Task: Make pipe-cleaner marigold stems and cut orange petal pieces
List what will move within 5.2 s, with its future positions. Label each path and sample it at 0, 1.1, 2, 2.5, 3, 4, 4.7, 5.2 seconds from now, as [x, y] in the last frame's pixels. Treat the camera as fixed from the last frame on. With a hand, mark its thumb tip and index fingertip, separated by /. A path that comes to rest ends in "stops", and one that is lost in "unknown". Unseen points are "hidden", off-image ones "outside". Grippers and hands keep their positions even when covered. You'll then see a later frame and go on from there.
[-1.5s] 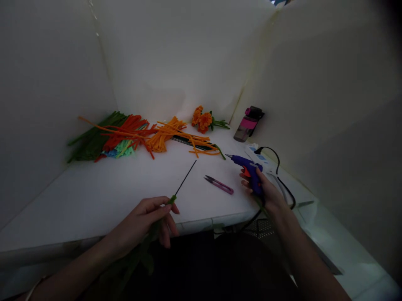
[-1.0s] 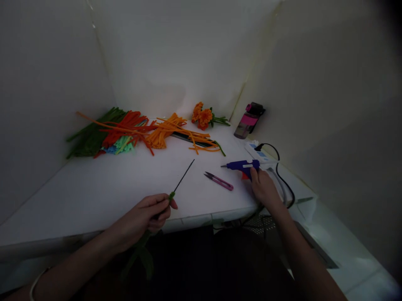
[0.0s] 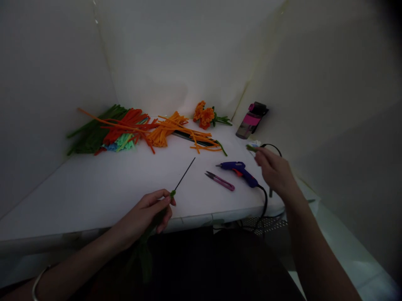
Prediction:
pipe-cleaner marigold with long green stem and leaves: [147, 236] [166, 216] [173, 221] [182, 240] [170, 212] [171, 211] [172, 216] [178, 229]
long green pipe cleaner: [252, 149] [180, 207] [181, 217] [204, 171] [232, 210] [184, 214] [182, 220] [241, 201]
left hand: [174, 196]/[173, 207] [172, 201]/[172, 231] [175, 212]/[157, 247] [186, 238]/[172, 275] [171, 208]/[165, 234] [172, 207]/[158, 239] [171, 211]/[162, 245] [178, 222]/[168, 253]
right hand: [256, 154]/[249, 149] [185, 213]/[188, 218] [184, 215]/[186, 219] [179, 223]/[184, 221] [186, 235]/[180, 238] [195, 227]/[206, 243] [195, 242]/[199, 250] [196, 241]/[196, 244]

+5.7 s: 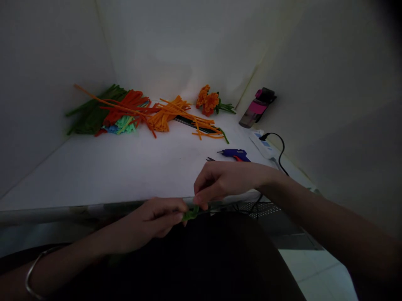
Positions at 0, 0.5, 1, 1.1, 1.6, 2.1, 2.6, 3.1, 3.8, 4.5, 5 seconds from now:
pipe-cleaner marigold with long green stem and leaves: [185, 217] [177, 195] [183, 210] [179, 200] [186, 217] [176, 194] [181, 200] [183, 210] [177, 198] [185, 206] [182, 206]
long green pipe cleaner: [195, 212] [189, 194] [192, 203] [185, 198] [198, 210] [193, 187] [185, 200] [201, 198] [196, 184] [191, 200] [190, 203]
left hand: [186, 213]/[180, 228] [176, 193]/[174, 208] [181, 209]/[171, 222] [179, 201]/[175, 214] [184, 214]/[173, 229] [174, 193]/[173, 207] [181, 200]/[175, 212] [183, 208]/[173, 221] [173, 197]/[171, 211] [180, 207]/[183, 222] [185, 208]/[182, 218]
right hand: [195, 203]/[208, 212] [200, 207]/[201, 214] [188, 196]/[200, 199] [186, 191]/[197, 194] [195, 199]/[205, 206] [202, 189]/[207, 203] [193, 194]/[195, 195] [200, 184]/[206, 192] [206, 185]/[209, 196] [191, 192]/[198, 198] [187, 211]/[185, 214]

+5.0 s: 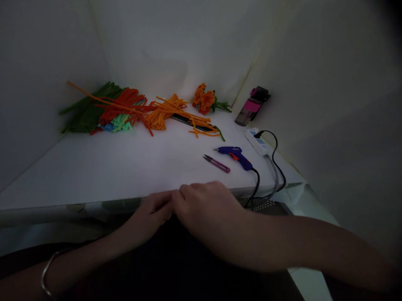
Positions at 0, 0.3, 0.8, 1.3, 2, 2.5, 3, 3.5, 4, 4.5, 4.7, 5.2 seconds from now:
pipe-cleaner marigold with long green stem and leaves: [180, 201] [179, 201] [174, 188] [126, 216] [187, 216] [174, 188] [185, 207] [174, 178] [172, 174] [173, 182] [172, 189] [172, 184]
long green pipe cleaner: [187, 198] [187, 200] [177, 188] [184, 198] [194, 214] [177, 183] [189, 199] [178, 172] [176, 168] [179, 175] [178, 183] [177, 180]
left hand: [182, 203]/[180, 213] [175, 200]/[165, 220] [174, 189]/[166, 204] [181, 205]/[174, 219] [184, 218]/[171, 232] [173, 189]/[167, 208] [186, 205]/[176, 227] [177, 182]/[175, 190] [173, 178]/[170, 188] [172, 183]/[171, 196] [171, 192]/[169, 203] [175, 186]/[170, 195]
right hand: [185, 206]/[183, 209] [191, 193]/[197, 205] [187, 203]/[184, 209] [187, 199]/[189, 204] [187, 211]/[198, 213] [181, 179]/[187, 184] [197, 191]/[191, 188] [184, 167]/[181, 173] [182, 166]/[181, 168] [183, 176]/[175, 167] [182, 182]/[179, 181] [181, 179]/[183, 182]

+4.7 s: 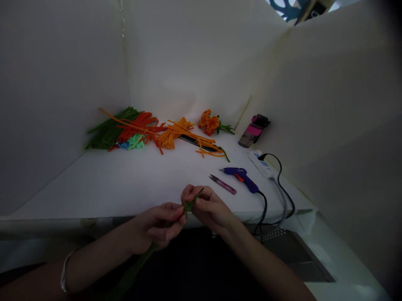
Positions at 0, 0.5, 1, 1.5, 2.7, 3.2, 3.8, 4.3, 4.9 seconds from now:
pipe-cleaner marigold with long green stem and leaves: [186, 208] [185, 203] [189, 211] [190, 216] [186, 206] [186, 207] [164, 229] [191, 212] [191, 209]
long green pipe cleaner: [192, 202] [190, 199] [194, 205] [197, 210] [191, 198] [190, 200] [180, 186] [197, 206] [194, 204]
left hand: [184, 212]/[182, 222] [187, 206]/[182, 214] [190, 210]/[185, 223] [192, 215]/[187, 230] [188, 211]/[184, 218] [186, 212]/[183, 219] [180, 195]/[178, 202] [193, 213]/[195, 222] [188, 217]/[188, 228]
right hand: [196, 202]/[192, 201] [194, 199]/[196, 202] [196, 203]/[199, 205] [201, 204]/[200, 206] [193, 206]/[191, 208] [191, 208]/[187, 211] [204, 209]/[202, 216] [203, 199]/[198, 195] [187, 212]/[189, 213]

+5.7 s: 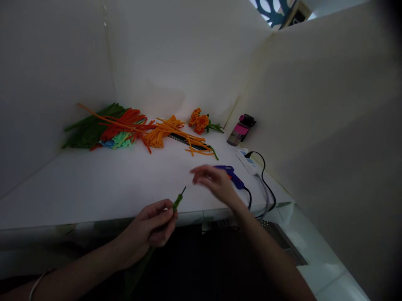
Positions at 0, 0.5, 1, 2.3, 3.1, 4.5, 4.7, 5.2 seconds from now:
pipe-cleaner marigold with long green stem and leaves: [157, 241] [150, 232] hidden [125, 169] stops
short green pipe cleaner: [214, 151] [213, 150] [221, 153] [190, 176] [186, 190] [185, 216] [180, 211] [177, 209]
pink thread snips: [212, 182] [212, 182] [212, 182] [212, 182] [201, 185] [195, 203] [190, 207] [190, 210]
left hand: [177, 209]/[177, 217] [174, 204]/[177, 209] unknown
right hand: [195, 179]/[193, 173] [214, 151]/[216, 150] [227, 156]/[223, 155] [213, 176]/[211, 174] [193, 192]/[191, 187] [181, 208]/[181, 219] [177, 216]/[177, 223] [175, 219]/[170, 219]

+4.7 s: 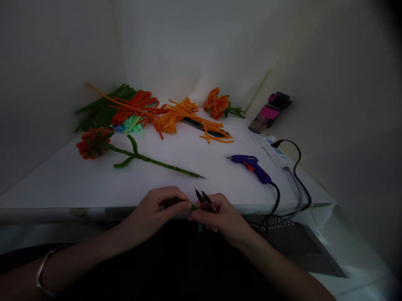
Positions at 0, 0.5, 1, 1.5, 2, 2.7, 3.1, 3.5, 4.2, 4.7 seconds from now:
short green pipe cleaner: [194, 208] [191, 205] [192, 206] [193, 206] [199, 217] [193, 204] [185, 222] [184, 223] [190, 213] [167, 185]
pink thread snips: [207, 204] [206, 207] [206, 204] [210, 202] [204, 212] [190, 209] [189, 226] [192, 225] [200, 221] [251, 219]
left hand: [190, 202]/[191, 206] [183, 201]/[191, 198] [182, 202]/[187, 199] [179, 192]/[187, 193] [180, 198]/[192, 196] [186, 214]/[201, 196] [186, 239]/[207, 209] [191, 246]/[194, 212] [186, 215]/[181, 230] [169, 198]/[163, 212]
right hand: [191, 214]/[191, 220] [188, 217]/[182, 215] [192, 215]/[191, 215] [210, 188]/[195, 219] [200, 196]/[204, 234] [194, 212]/[192, 233] [193, 223]/[191, 254] [194, 214]/[193, 251] [203, 207]/[203, 243] [249, 211]/[250, 243]

